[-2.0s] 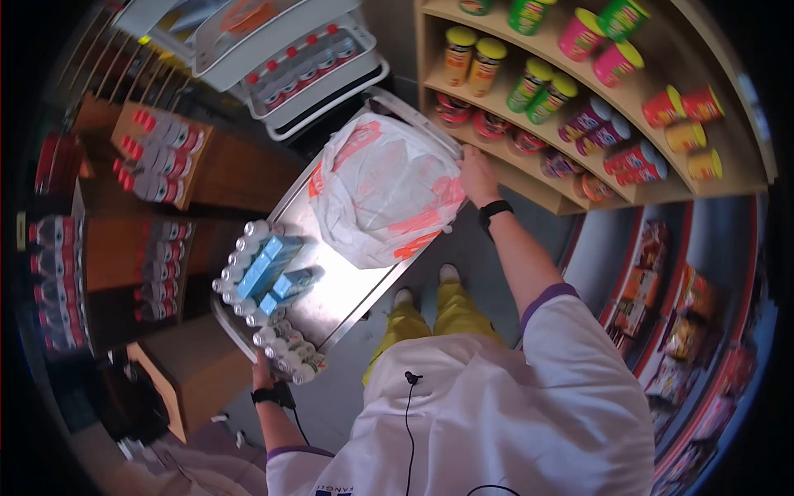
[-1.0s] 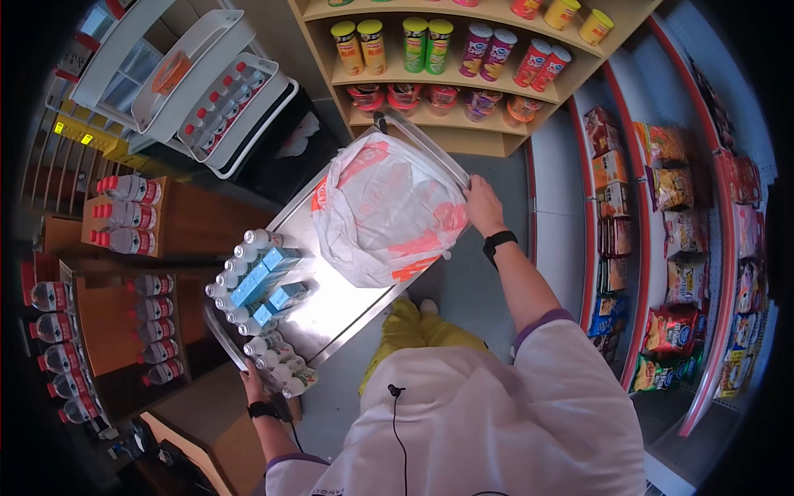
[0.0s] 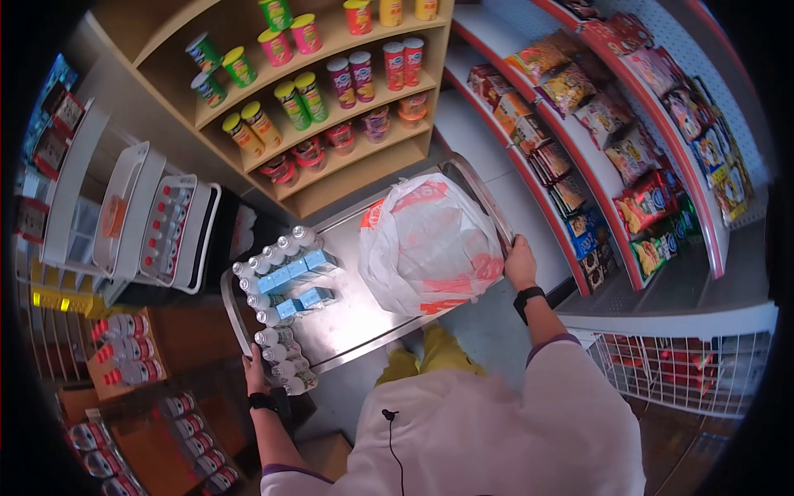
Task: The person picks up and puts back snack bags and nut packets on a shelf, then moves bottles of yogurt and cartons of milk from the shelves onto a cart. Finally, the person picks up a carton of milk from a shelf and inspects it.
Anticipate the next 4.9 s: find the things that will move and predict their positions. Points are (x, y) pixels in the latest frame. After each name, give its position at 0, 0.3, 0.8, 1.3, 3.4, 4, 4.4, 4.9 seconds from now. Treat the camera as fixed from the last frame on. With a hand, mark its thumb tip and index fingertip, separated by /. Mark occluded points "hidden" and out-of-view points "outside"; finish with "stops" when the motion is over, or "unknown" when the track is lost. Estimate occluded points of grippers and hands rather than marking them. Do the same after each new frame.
stainless steel cart: (360, 279) (387, 268) (426, 217) (446, 195) (454, 167) (471, 194) (471, 195) (472, 208)
green milk carton: hidden hidden hidden hidden hidden outside outside (400, 100)
left hand: (254, 344)/(249, 350) (258, 294)/(256, 300) (299, 208)/(283, 210) (355, 147)/(341, 141) unknown
right hand: (508, 248)/(514, 241) (534, 282)/(540, 279) (550, 312)/(556, 312) (534, 343)/(538, 352) unknown

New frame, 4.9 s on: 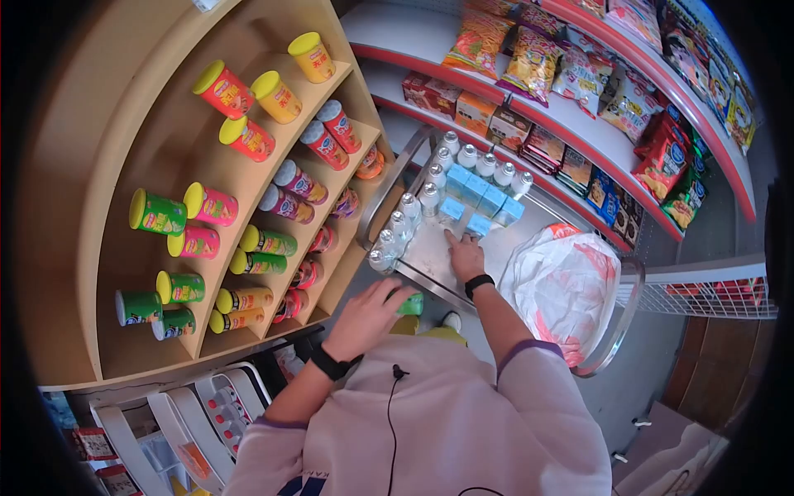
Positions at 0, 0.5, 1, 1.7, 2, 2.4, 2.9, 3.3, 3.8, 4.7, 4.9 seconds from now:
green milk carton: (407, 304) (367, 302) (465, 268) (487, 245) (497, 234) stops
white and blue Pure Milk carton: (205, 4) (205, 4) (205, 4) (205, 4) (205, 4) outside outside outside (307, 98) (361, 189) (371, 214)
wrapped pair of light blue cartons: (464, 219) (467, 203) stops
left hand: (396, 314)/(412, 292) (358, 317)/(369, 292) (451, 267)/(469, 258) (509, 226)/(514, 221) (367, 56)/(370, 34) outside outside outside (176, 161)/(151, 18) (300, 317)/(200, 155) (326, 327)/(252, 167)
right hand: (454, 250)/(448, 232) (457, 231)/(451, 212) (477, 287)/(475, 282) (494, 399)/(497, 394) (502, 370)/(505, 369) (504, 348)/(503, 349) (493, 372)/(494, 376) (504, 360)/(504, 362) (498, 354)/(496, 355) (496, 343)/(494, 344) (503, 327)/(499, 326)

